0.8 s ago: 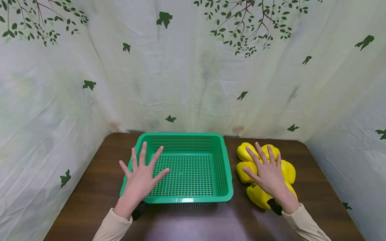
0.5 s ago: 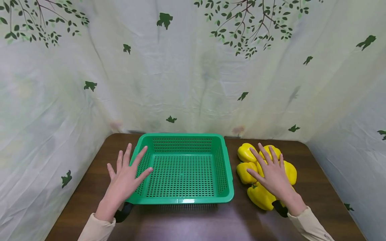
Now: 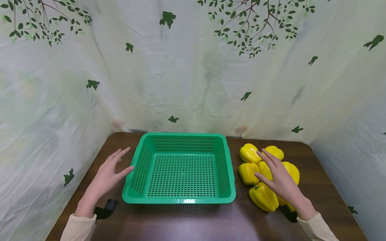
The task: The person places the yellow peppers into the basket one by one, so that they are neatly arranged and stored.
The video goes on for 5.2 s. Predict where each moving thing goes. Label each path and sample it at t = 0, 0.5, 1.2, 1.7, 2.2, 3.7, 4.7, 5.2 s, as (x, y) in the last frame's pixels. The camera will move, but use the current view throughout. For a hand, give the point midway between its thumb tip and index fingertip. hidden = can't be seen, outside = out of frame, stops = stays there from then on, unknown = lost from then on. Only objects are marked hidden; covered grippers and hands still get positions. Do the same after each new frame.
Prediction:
yellow bell pepper: (264, 198) (264, 198) (264, 198) (262, 197) (258, 199) (250, 199) (245, 172) (228, 163)
left hand: (126, 157) (127, 159) (133, 160) (134, 159) stops
right hand: (251, 163) (252, 169) (254, 185) (252, 191) (248, 193) (246, 198) (243, 170) (228, 161)

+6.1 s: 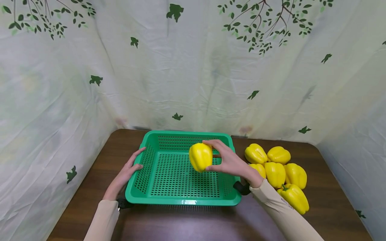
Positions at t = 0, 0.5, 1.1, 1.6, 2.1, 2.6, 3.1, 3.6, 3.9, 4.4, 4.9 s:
yellow bell pepper: (201, 157) (186, 154) (173, 153) (170, 154) (166, 154) (164, 154) (163, 157) stops
right hand: (198, 155) (183, 153) (170, 152) (165, 153) (160, 153) (157, 153) (157, 154) (157, 154) (160, 153) (170, 147) (181, 145)

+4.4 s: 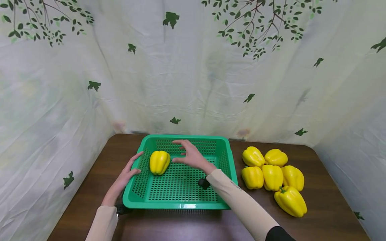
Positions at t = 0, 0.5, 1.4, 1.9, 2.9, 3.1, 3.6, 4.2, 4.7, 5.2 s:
right hand: (167, 151) (179, 148) (198, 145) (208, 145) (234, 153) (236, 158) (243, 163) (249, 169) (247, 175) (245, 177)

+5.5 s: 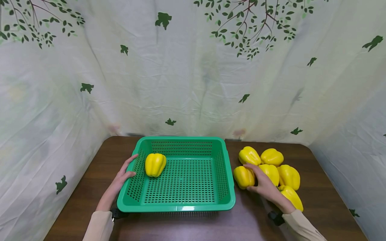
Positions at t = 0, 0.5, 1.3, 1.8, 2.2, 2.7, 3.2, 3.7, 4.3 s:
yellow bell pepper: (244, 177) (243, 177) (247, 168) (247, 162) (241, 158) (233, 155) (224, 155) (215, 155) (205, 155)
right hand: (240, 176) (239, 176) (243, 169) (242, 162) (237, 157) (230, 154) (220, 154) (211, 154) (200, 154)

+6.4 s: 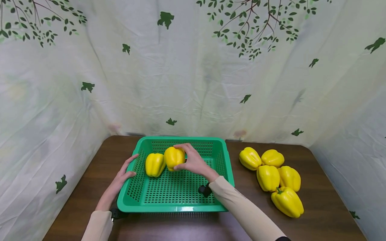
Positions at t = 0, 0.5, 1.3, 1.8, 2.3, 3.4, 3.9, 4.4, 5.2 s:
right hand: (168, 157) (168, 158) (166, 159) (167, 160) (167, 160) (172, 154) (180, 149) (192, 146) (209, 144)

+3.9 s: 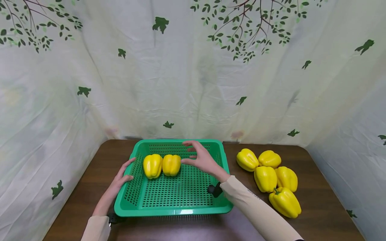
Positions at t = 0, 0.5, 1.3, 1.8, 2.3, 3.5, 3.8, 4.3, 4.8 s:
right hand: (177, 151) (188, 148) (206, 146) (215, 147) (226, 148) (242, 152) (244, 154) (240, 155) (239, 155)

